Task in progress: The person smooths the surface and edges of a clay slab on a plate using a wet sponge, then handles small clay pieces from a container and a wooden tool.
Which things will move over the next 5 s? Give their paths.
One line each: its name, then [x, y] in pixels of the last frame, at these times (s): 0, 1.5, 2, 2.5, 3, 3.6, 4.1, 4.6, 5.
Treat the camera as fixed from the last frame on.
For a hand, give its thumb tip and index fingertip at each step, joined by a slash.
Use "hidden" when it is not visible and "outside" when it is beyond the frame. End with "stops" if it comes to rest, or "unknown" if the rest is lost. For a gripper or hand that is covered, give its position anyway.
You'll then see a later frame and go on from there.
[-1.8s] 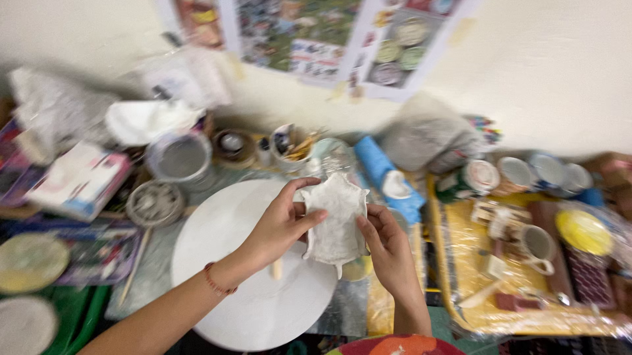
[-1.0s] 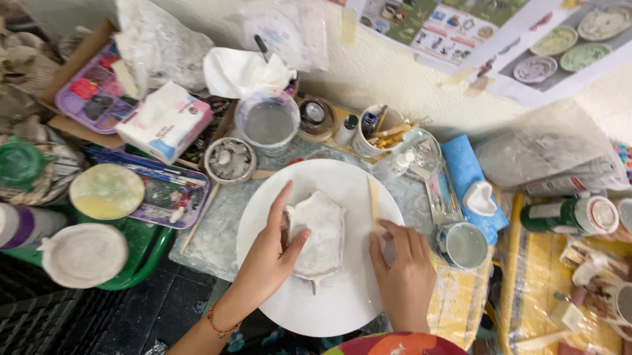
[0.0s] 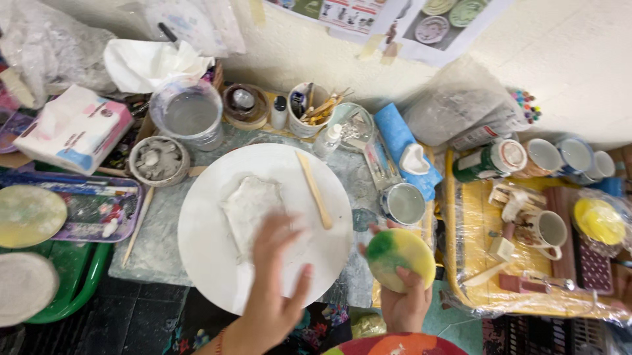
gray clay slab dish: [256, 215] [256, 215] [256, 215] [256, 215] [254, 224] [262, 236] [265, 234] [256, 235] [261, 238]
round yellow sponge with green patch: [400, 259] [422, 210] [434, 212] [434, 212] [434, 211] [409, 212] [290, 242] [275, 241] [278, 225]
flat wooden modeling tool: [314, 189] [314, 189] [314, 189] [314, 189] [314, 189] [267, 176] [253, 179] stops
left hand: [311, 265]/[304, 230] [220, 247]/[233, 203] [232, 237]/[239, 198] [242, 234]/[243, 194] [238, 240]/[237, 188] [253, 270]/[242, 194] [267, 272]/[255, 192] [266, 275]/[244, 186] [267, 274]/[243, 187]
right hand: [401, 273]/[399, 237] [419, 229]/[420, 207] [429, 213]/[438, 202] [429, 211]/[439, 200] [428, 204]/[443, 193] [418, 214]/[408, 198] [276, 272]/[287, 226] [270, 272]/[256, 236] [278, 252]/[258, 215]

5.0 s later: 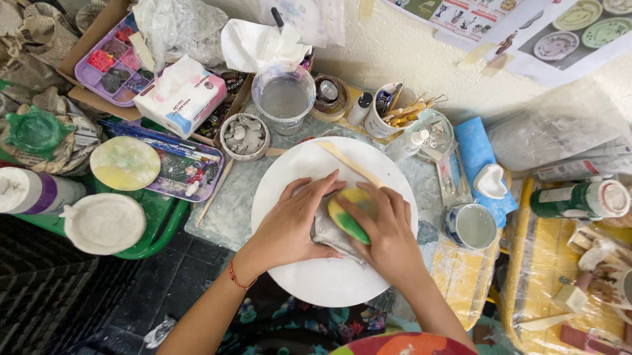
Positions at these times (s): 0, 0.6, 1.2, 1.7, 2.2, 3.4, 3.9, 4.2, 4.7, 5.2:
round yellow sponge with green patch: [354, 215] [339, 235] [367, 218] [348, 225] [341, 231] [355, 203] [360, 198] [343, 218] [339, 199] [378, 212]
flat wooden modeling tool: [351, 165] [351, 165] [351, 165] [351, 165] [351, 165] [310, 176] [294, 177] stops
left hand: [339, 260]/[335, 171] [344, 249]/[336, 163] [339, 261]/[337, 173] [338, 260]/[340, 171] [338, 259]/[340, 171] [333, 258]/[331, 194] [334, 264]/[332, 170] [334, 264]/[335, 168] [331, 265]/[326, 173] [330, 264]/[328, 182]
right hand: [349, 241]/[340, 202] [345, 266]/[325, 228] [366, 251]/[354, 209] [351, 256]/[338, 216] [349, 264]/[328, 221] [349, 222]/[351, 188] [353, 218]/[353, 180] [339, 242]/[337, 206] [336, 220]/[330, 184] [370, 233]/[367, 195]

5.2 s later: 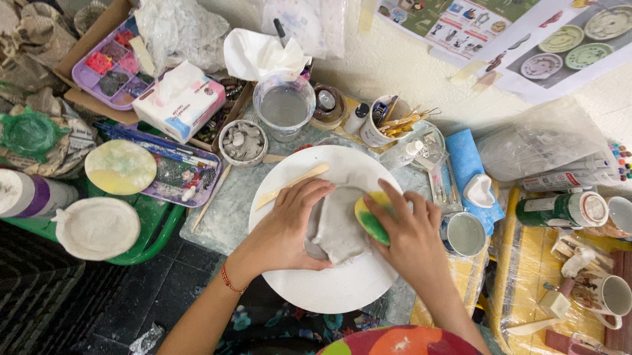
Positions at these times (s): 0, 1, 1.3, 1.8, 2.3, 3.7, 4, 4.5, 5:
gray clay slab dish: [342, 225] [330, 225] [342, 228] [327, 227] [335, 236] [332, 241] [334, 242] [338, 237] [345, 215]
round yellow sponge with green patch: [375, 217] [334, 227] [331, 261] [330, 231] [349, 247] [343, 240] [376, 240] [354, 265] [387, 225]
left hand: [329, 267]/[329, 187] [330, 261]/[320, 177] [331, 251]/[329, 180] [329, 263]/[325, 185] [332, 270]/[327, 191] [327, 273]/[330, 190] [326, 276]/[329, 188] [328, 269]/[330, 187] [324, 234]/[315, 162]
right hand: [367, 237]/[366, 200] [323, 247]/[329, 209] [328, 283]/[318, 248] [320, 251]/[323, 213] [341, 261]/[341, 232] [339, 267]/[336, 220] [367, 258]/[367, 219] [354, 284]/[340, 249] [376, 233]/[386, 205]

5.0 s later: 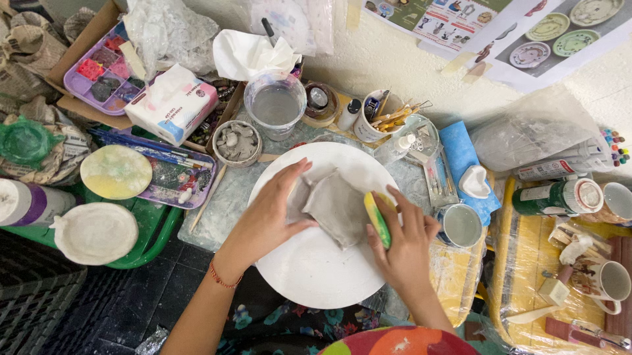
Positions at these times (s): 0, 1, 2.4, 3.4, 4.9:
gray clay slab dish: [337, 208] [342, 212] [359, 212] [357, 213] [343, 247]
round yellow sponge with green patch: [379, 217] [348, 254] [386, 271] [379, 246] [365, 296]
flat wooden modeling tool: hidden [287, 186] [296, 178] [312, 168] [376, 193]
left hand: [317, 228]/[304, 157] [335, 255]/[322, 181] [344, 256]/[341, 181] [351, 259]/[354, 190] [340, 281]/[358, 210]
right hand: [369, 225]/[378, 197] [348, 278]/[334, 241] [378, 306]/[373, 258] [371, 260]/[372, 226] [366, 328]/[355, 285]

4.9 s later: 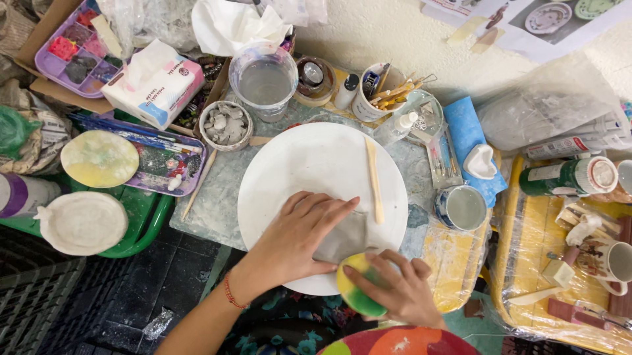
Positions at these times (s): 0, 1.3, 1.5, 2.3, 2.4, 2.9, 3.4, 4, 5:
gray clay slab dish: [339, 237] [299, 224] [301, 223] [293, 233] [290, 230] [299, 240] [301, 242] [308, 243] [312, 261]
round yellow sponge with green patch: [361, 284] [370, 229] [384, 226] [338, 265] [333, 280] [335, 297] [337, 299] [347, 290] [380, 240]
flat wooden modeling tool: [374, 179] [330, 267] [362, 233] stops
left hand: [336, 272]/[354, 198] [317, 286]/[292, 185] [324, 263]/[292, 182] [314, 285]/[212, 182] [310, 284]/[211, 177] [300, 300]/[224, 176] [307, 306]/[230, 178] [312, 308]/[237, 176] [317, 323]/[283, 208]
right hand: [363, 316]/[352, 274] [359, 240]/[362, 209] [375, 231]/[377, 197] [339, 301]/[331, 247] [331, 302]/[324, 258] [315, 295]/[319, 278] [313, 292]/[323, 284] [335, 292]/[331, 275] [387, 249]/[354, 222]

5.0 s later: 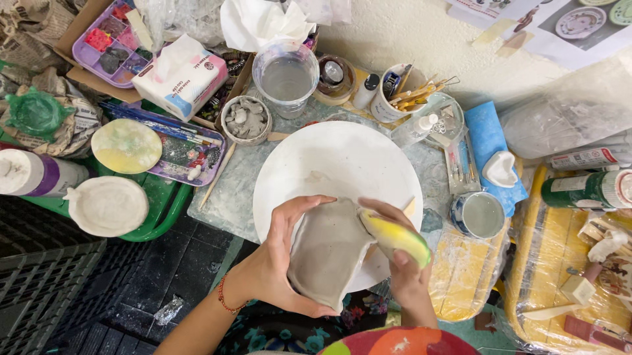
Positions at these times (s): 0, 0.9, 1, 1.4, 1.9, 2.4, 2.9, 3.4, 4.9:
gray clay slab dish: [329, 252] [334, 275] [334, 284] [335, 289] [334, 225] [335, 216] [347, 221] [349, 214] [352, 217]
round yellow sponge with green patch: [397, 238] [403, 259] [395, 263] [407, 225] [421, 228] [371, 216] [409, 233] [388, 230] [333, 250]
flat wooden modeling tool: [391, 230] [391, 230] [391, 230] [391, 230] [391, 230] [403, 196] [382, 175] [376, 163] [375, 160]
left hand: [329, 315]/[304, 198] [321, 339]/[314, 216] [322, 352]/[287, 227] [319, 354]/[317, 232] [351, 272]/[319, 190] [316, 269]/[322, 179] [328, 259]/[347, 174] [330, 251]/[334, 171] [333, 252]/[344, 173]
right hand: [404, 247]/[371, 219] [422, 267]/[386, 260] [391, 269]/[373, 253] [407, 237]/[397, 190] [416, 231]/[407, 208] [366, 228]/[365, 197] [401, 245]/[404, 211] [379, 238]/[384, 209] [334, 273]/[327, 234]

